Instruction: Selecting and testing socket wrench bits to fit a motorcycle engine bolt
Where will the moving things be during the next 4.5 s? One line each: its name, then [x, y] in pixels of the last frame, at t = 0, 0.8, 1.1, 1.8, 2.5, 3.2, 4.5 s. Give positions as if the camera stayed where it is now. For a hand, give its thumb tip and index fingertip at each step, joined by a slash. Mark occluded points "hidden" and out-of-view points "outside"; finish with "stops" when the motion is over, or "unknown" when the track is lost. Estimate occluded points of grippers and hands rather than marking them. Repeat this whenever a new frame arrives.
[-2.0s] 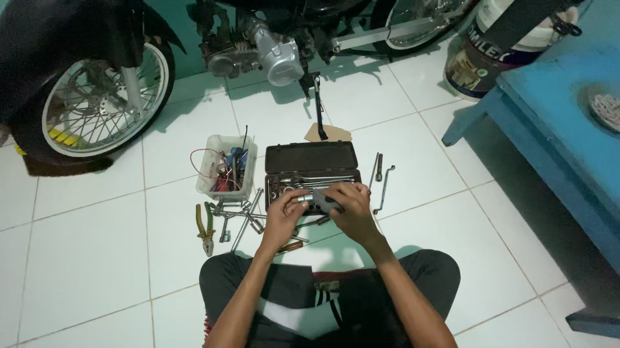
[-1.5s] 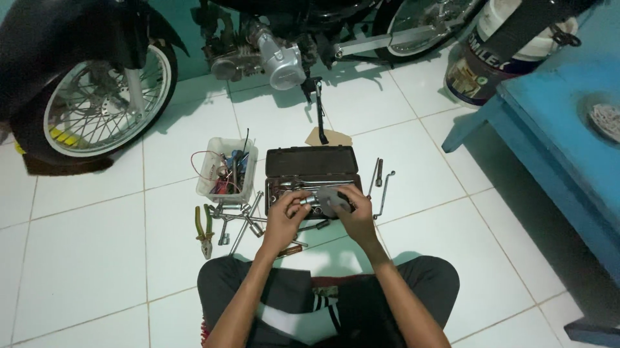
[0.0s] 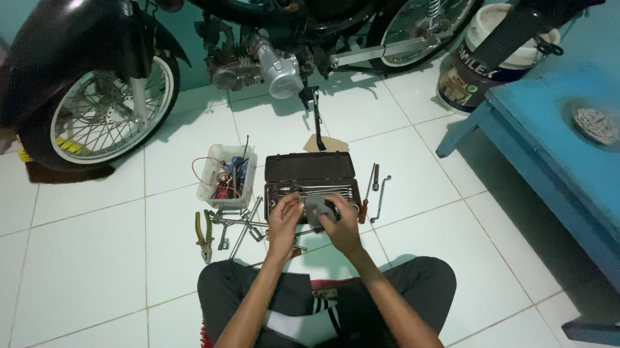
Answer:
right hand: [314, 211]/[318, 199] [321, 211]/[315, 194] [323, 215]/[312, 200] [324, 216]/[313, 202] [325, 216]/[319, 201] [332, 214]/[321, 201] [323, 216]/[318, 204]

